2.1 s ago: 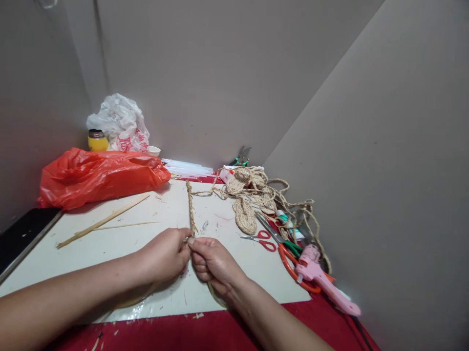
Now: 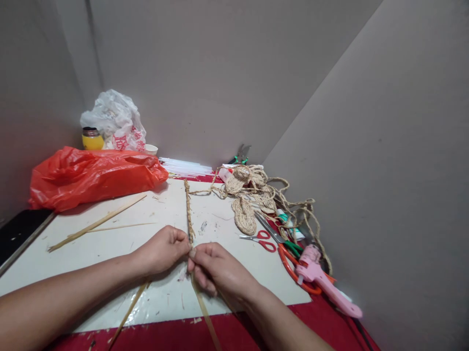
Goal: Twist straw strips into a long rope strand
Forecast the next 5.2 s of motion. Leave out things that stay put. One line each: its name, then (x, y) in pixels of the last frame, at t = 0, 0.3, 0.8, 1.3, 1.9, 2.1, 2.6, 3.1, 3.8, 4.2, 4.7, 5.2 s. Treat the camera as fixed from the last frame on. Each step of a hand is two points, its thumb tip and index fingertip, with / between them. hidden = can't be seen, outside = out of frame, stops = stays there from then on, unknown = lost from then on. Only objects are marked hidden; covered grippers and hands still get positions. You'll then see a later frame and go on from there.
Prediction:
left hand: (191, 249)/(189, 261) (194, 248)/(191, 260) (199, 240)/(192, 250) (198, 247)/(189, 256) (190, 270)/(195, 266) (188, 259)/(191, 262) (190, 245)/(189, 260) (196, 250)/(188, 262) (197, 256)/(186, 260) (202, 253)/(192, 265) (184, 254)/(178, 267) unknown
right hand: (190, 251)/(190, 269) (190, 256)/(187, 276) (211, 233)/(217, 257) (192, 242)/(203, 260) (186, 248)/(198, 266) (187, 251)/(196, 262) (190, 251)/(193, 263) (196, 253)/(194, 265) (187, 292)/(200, 309) (189, 245)/(193, 264) (187, 248)/(191, 267) (183, 255)/(187, 266)

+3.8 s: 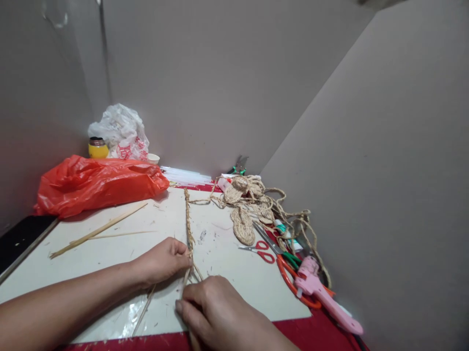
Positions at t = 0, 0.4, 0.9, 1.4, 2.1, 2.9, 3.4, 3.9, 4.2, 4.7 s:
thin straw sliver: (125, 234) (125, 234) (125, 234) (125, 234) (125, 234) (125, 234) (140, 229) (130, 208) (117, 221) hidden
left hand: (196, 264)/(185, 268) (202, 261)/(192, 274) (184, 261)/(178, 275) unknown
right hand: (187, 300)/(199, 318) (189, 253)/(192, 273) (187, 256)/(191, 275) (183, 263)/(187, 274) (189, 258)/(191, 272) (189, 257)/(194, 272) (192, 256)/(195, 269) (192, 255)/(197, 267) (188, 255)/(193, 269) (185, 259)/(186, 275)

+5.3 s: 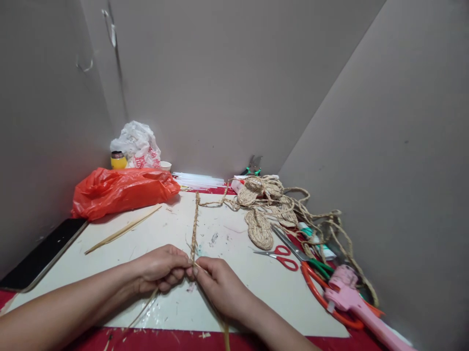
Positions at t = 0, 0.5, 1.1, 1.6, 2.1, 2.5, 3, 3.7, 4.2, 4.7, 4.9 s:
wide straw strip: (119, 232) (119, 232) (119, 232) (119, 232) (119, 232) (119, 232) (119, 232) (119, 232) (119, 232) (166, 244) (201, 265)
left hand: (196, 264)/(191, 275) (195, 268)/(192, 278) (196, 265)/(189, 271) (199, 265)/(188, 272) (188, 268)/(186, 282) (184, 301)/(191, 288) (192, 265)/(196, 265) (191, 269)/(191, 275) unknown
right hand: (194, 268)/(195, 284) (197, 269)/(202, 290) (193, 277)/(205, 301) (188, 261)/(198, 278) (190, 261)/(196, 283) (187, 267)/(200, 286) (190, 261)/(193, 277) (196, 279)/(201, 294) (142, 219)/(143, 216) (155, 213)/(161, 210) (192, 230)/(195, 224)

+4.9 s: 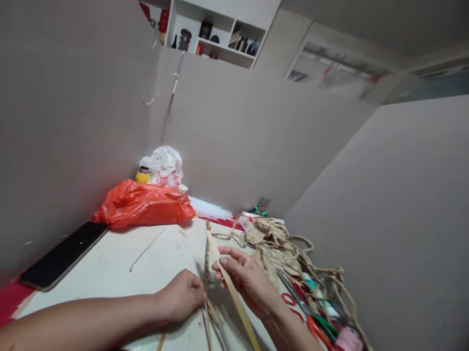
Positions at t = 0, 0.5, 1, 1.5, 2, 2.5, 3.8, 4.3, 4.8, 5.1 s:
braided straw rope: (207, 274) (205, 270) (203, 267) (202, 265) (202, 264) (206, 267) (200, 261) (202, 262) (205, 265) (208, 265)
wide straw strip: (234, 293) (233, 322) (209, 344) (207, 347) outside outside hidden (246, 333) (137, 248) (137, 248)
left hand: (207, 296)/(203, 304) (210, 287)/(206, 294) (208, 278)/(203, 289) (208, 277)/(203, 286) (208, 275)/(204, 284) (210, 280)/(206, 289) (206, 272)/(201, 283) (208, 277)/(204, 287) (211, 279)/(205, 290) (214, 282)/(212, 293)
right hand: (219, 256)/(218, 251) (221, 319)/(231, 315) (204, 333)/outside (207, 312)/(209, 333) stops

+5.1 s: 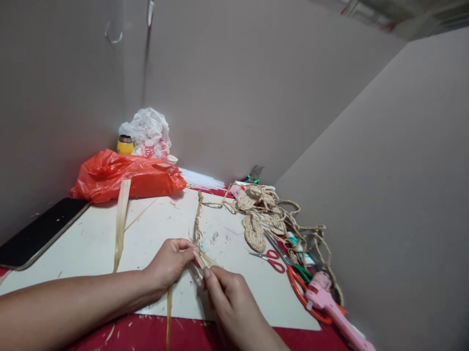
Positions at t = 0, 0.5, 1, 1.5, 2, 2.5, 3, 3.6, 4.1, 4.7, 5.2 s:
right hand: (207, 269)/(208, 292) (202, 267)/(204, 292) (201, 264)/(201, 273) (202, 262)/(202, 268) (203, 265)/(199, 276) (201, 264)/(197, 279) (209, 255)/(201, 258) (208, 258)/(210, 275) (198, 264)/(194, 282) (203, 264)/(205, 277) (197, 252)/(202, 269)

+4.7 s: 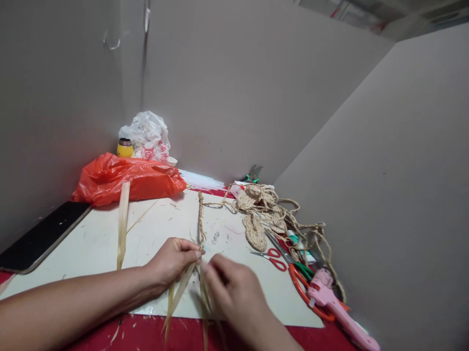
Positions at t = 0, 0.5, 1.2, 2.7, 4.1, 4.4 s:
left hand: (209, 254)/(203, 258) (207, 255)/(204, 260) (201, 265)/(206, 266) (201, 265)/(195, 277) (208, 263)/(195, 271) (209, 264)/(199, 275)
right hand: (204, 263)/(207, 276) (198, 251)/(204, 269) (196, 255)/(203, 277) (199, 266)/(203, 283) (206, 252)/(207, 267) (199, 258)/(208, 281)

